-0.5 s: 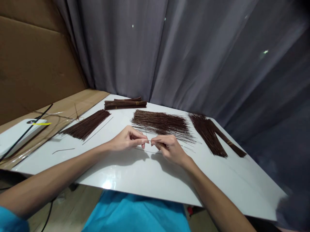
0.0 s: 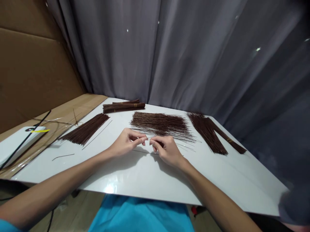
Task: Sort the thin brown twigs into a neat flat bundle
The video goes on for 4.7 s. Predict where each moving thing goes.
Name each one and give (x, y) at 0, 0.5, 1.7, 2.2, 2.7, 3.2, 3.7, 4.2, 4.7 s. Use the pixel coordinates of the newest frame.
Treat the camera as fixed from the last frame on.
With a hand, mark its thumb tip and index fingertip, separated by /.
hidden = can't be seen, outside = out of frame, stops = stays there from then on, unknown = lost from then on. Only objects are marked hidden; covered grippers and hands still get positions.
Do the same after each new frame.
single thin brown twig: (98, 133) (98, 133) (98, 133) (98, 133) (98, 133) (98, 133) (101, 130) (103, 127) (102, 128)
left hand: (147, 138)/(146, 145) (147, 139)/(149, 139) (135, 141)/(144, 138) (139, 141)/(145, 144) (144, 139)/(146, 145) (146, 141)/(147, 145) (112, 122)/(107, 117) (103, 126)/(103, 125) (102, 125)/(102, 123)
right hand: (151, 141)/(152, 150) (149, 141)/(148, 149) (150, 141)/(151, 142) (155, 137)/(154, 138) (150, 142)/(150, 134) (147, 142)/(148, 142) (162, 130)/(161, 126) (153, 150)/(150, 153) (155, 150)/(150, 152)

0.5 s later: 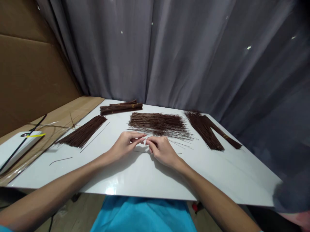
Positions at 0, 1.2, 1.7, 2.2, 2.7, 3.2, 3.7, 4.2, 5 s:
single thin brown twig: (96, 136) (96, 136) (96, 136) (96, 136) (96, 136) (98, 133) (101, 130) (99, 130) (98, 131)
left hand: (144, 139)/(147, 140) (133, 142)/(142, 139) (136, 142)/(143, 145) (142, 140)/(144, 145) (144, 142)/(145, 146) (109, 124)/(105, 120) (100, 128)/(101, 127) (100, 128)/(100, 126) (96, 125)/(97, 123)
right hand: (147, 141)/(146, 150) (148, 141)/(148, 142) (152, 137)/(151, 139) (148, 142)/(147, 135) (144, 143)/(146, 143) (159, 130)/(158, 126) (151, 150)/(148, 154) (153, 150)/(148, 153) (147, 151)/(145, 153)

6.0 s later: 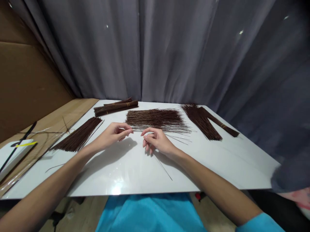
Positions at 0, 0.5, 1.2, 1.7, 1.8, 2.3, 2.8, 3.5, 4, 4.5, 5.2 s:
single thin brown twig: (154, 153) (152, 155) (149, 159) (149, 159) (149, 159) (148, 161) (147, 160) (146, 160) (147, 159) (145, 159) (137, 142)
single thin brown twig: (132, 131) (134, 134) (134, 137) (135, 137) (135, 137) (136, 139) (135, 138) (134, 138) (134, 139) (134, 136) (137, 147)
left hand: (133, 131)/(133, 135) (134, 134)/(136, 134) (135, 135)/(136, 138) (134, 137)/(137, 139) (135, 137)/(137, 139) (136, 138)/(137, 140) (135, 137)/(135, 139) (134, 137)/(134, 140) (136, 138)/(135, 143) (135, 134)/(136, 138) (138, 153)/(133, 159)
right hand: (142, 136)/(142, 136) (140, 140)/(139, 138) (138, 144)/(136, 141) (137, 144)/(136, 142) (137, 145)/(136, 143) (137, 143)/(136, 142) (137, 144)/(136, 144) (136, 143)/(136, 145) (136, 143)/(136, 144) (136, 142)/(137, 145) (141, 140)/(141, 144)

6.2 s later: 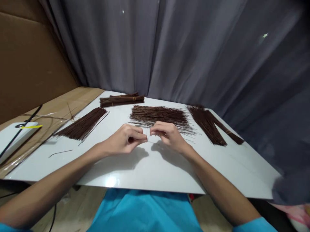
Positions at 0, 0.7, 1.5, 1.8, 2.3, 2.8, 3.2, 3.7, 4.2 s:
single thin brown twig: (147, 137) (145, 134) (145, 131) (145, 134) (145, 133) (144, 135) (149, 134) stops
left hand: (145, 141)/(144, 149) (142, 134)/(143, 141) (144, 130)/(146, 135) (145, 132)/(142, 138) (147, 128)/(145, 135) (146, 131)/(140, 138) (146, 134)/(141, 139) (140, 140)/(143, 140) (147, 133)/(141, 140)
right hand: (152, 131)/(150, 136) (153, 133)/(151, 136) (150, 134)/(146, 137) (152, 135)/(150, 136) (151, 137)/(150, 139) stops

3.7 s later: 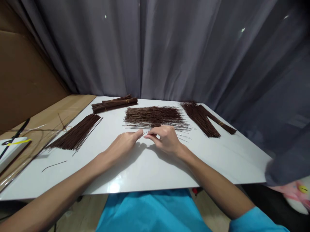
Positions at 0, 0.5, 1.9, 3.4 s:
left hand: (136, 142)/(139, 141) (141, 134)/(137, 142) (143, 136)/(139, 146) (122, 128)/(115, 134)
right hand: (145, 135)/(148, 137) (144, 137)/(148, 138) (140, 139)/(142, 140) (161, 123)/(163, 128)

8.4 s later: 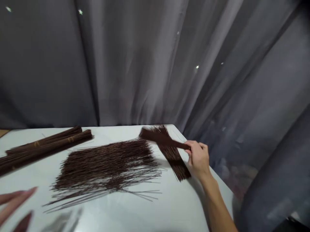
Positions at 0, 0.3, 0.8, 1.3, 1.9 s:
banded bundle of brown twigs: (172, 142) (129, 184) outside outside outside
right hand: (185, 146)/(182, 143) (156, 169)/(149, 164) (133, 208)/(126, 194) outside/(112, 213) (134, 212)/(140, 195)

